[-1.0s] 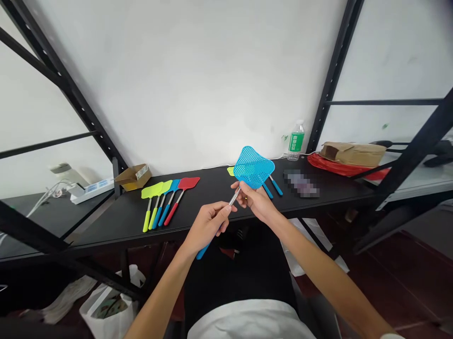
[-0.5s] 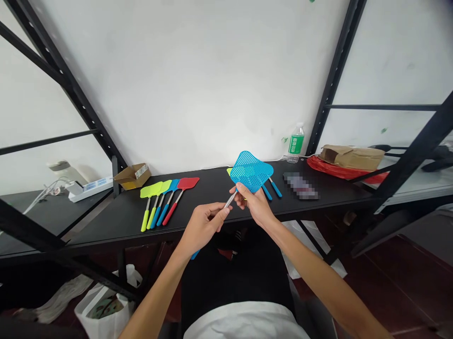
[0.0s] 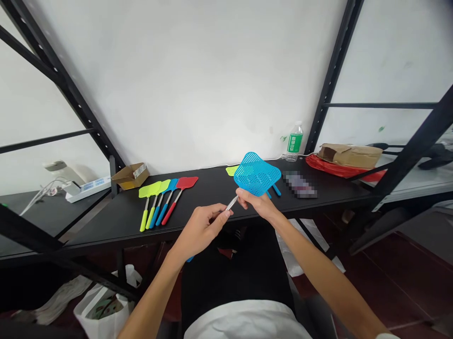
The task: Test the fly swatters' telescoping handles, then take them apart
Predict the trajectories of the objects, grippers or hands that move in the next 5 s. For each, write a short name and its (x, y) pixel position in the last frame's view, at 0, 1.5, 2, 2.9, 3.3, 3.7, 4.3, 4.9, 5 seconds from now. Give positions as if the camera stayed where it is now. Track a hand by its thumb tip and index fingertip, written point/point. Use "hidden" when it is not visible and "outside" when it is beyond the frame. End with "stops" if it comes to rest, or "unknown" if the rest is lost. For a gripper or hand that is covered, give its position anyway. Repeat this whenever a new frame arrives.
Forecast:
blue telescoping fly swatter: (239, 195) (244, 195) (242, 197) (242, 192) (241, 190) (233, 198) (226, 198) (235, 191) (242, 198)
left hand: (231, 214)/(233, 221) (233, 214)/(231, 225) (225, 215)/(219, 231) (205, 216)/(204, 229) (213, 212)/(214, 221) (204, 211)/(204, 220) (200, 211)/(201, 218) (214, 207)/(216, 202) (220, 212)/(219, 205)
right hand: (236, 190)/(245, 203) (236, 187)/(251, 198) (238, 185)/(253, 195) (253, 170)/(264, 186) (271, 163)/(259, 179) (281, 162)/(279, 157) (274, 164)/(272, 166) (253, 177)/(238, 179) (246, 178)/(235, 193)

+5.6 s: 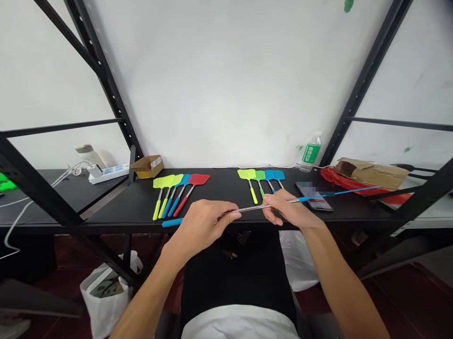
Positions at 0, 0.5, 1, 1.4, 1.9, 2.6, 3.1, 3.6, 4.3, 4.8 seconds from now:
blue telescoping fly swatter: (269, 205) (269, 200) (276, 198) (274, 198) (271, 199) (285, 203) (291, 204) (289, 201) (264, 159) (250, 167)
left hand: (240, 212)/(238, 217) (234, 208)/(233, 215) (228, 210)/(227, 214) (227, 209)/(226, 214) (225, 209)/(225, 212) (240, 214)/(240, 216) (239, 216)/(236, 222) (238, 213)/(236, 220) (234, 166)/(235, 169) (227, 164)/(225, 178)
right hand: (262, 195)/(274, 225) (270, 191)/(278, 215) (296, 186)/(307, 209) (295, 185)/(306, 207) (273, 188)/(276, 213) (252, 201)/(262, 229) (255, 205)/(264, 229) (256, 203)/(263, 225) (251, 152)/(250, 166) (247, 164)/(249, 178)

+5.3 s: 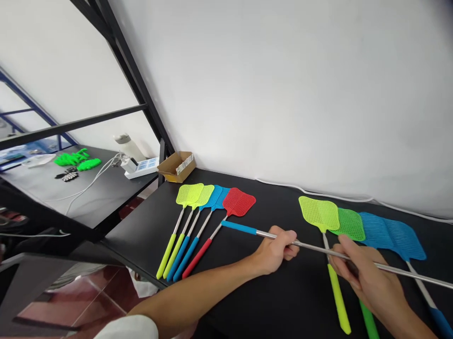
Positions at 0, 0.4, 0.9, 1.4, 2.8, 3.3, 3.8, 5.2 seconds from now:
blue telescoping fly swatter: (357, 261) (384, 275) (362, 258) (349, 234) (326, 242) (341, 244) (367, 260) (351, 236)
left hand: (298, 232)/(281, 255) (298, 232)/(284, 250) (277, 227)/(270, 243) (263, 220)/(260, 237) (262, 209)/(258, 232) (285, 218)/(278, 245) (285, 223)/(273, 244) (265, 199)/(257, 222)

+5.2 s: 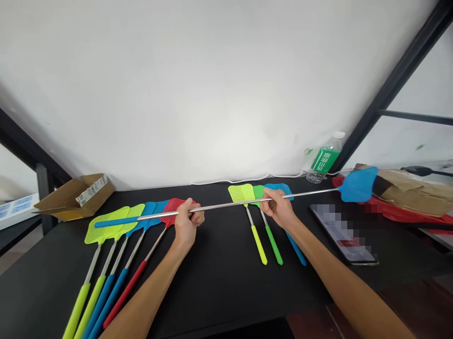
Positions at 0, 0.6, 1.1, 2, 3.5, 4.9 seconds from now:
blue telescoping fly swatter: (249, 202) (242, 202) (225, 208) (227, 207) (226, 209) (223, 210)
left hand: (190, 197)/(187, 221) (181, 197)/(180, 219) (205, 205)/(198, 227) (208, 205)/(202, 225) stops
right hand: (264, 188)/(267, 210) (263, 189)/(264, 208) (257, 192)/(251, 201) (256, 196)/(247, 201) (263, 190)/(250, 199) (265, 192)/(260, 193)

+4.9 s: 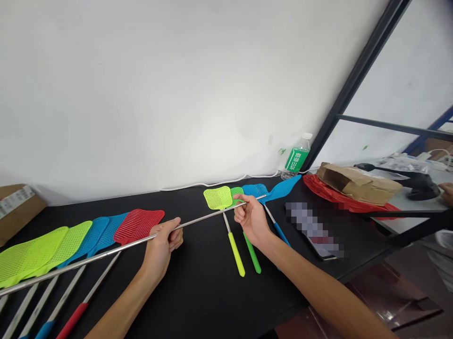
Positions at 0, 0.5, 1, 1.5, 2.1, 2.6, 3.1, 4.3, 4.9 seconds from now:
blue telescoping fly swatter: (195, 221) (193, 222) (193, 222) (193, 222) (194, 221) (196, 216) (192, 213) outside outside
left hand: (180, 217)/(170, 242) (180, 217)/(170, 242) (181, 216)/(170, 242) (181, 217)/(171, 242) (179, 216)/(170, 240) (167, 213)/(165, 233) (176, 212)/(169, 232) unknown
right hand: (242, 196)/(236, 198) (241, 196)/(236, 199) (242, 194)/(237, 200) (242, 194)/(236, 201) (244, 194)/(238, 199) (250, 194)/(245, 196) (252, 190)/(245, 195) (360, 242)/(358, 249) (423, 286)/(397, 252)

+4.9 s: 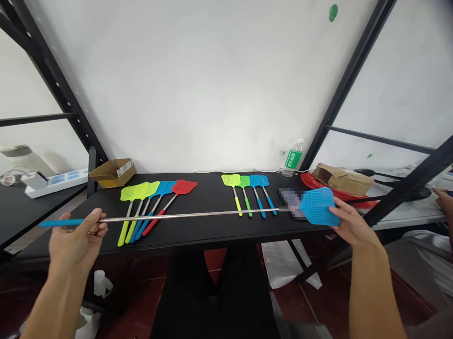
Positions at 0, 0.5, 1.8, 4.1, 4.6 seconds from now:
blue telescoping fly swatter: (202, 215) (209, 211) (238, 223) (226, 220) (223, 221)
left hand: (110, 218)/(76, 215) (106, 213)/(80, 202) (128, 236)/(132, 229) (119, 239)/(115, 238) (122, 238)/(117, 237)

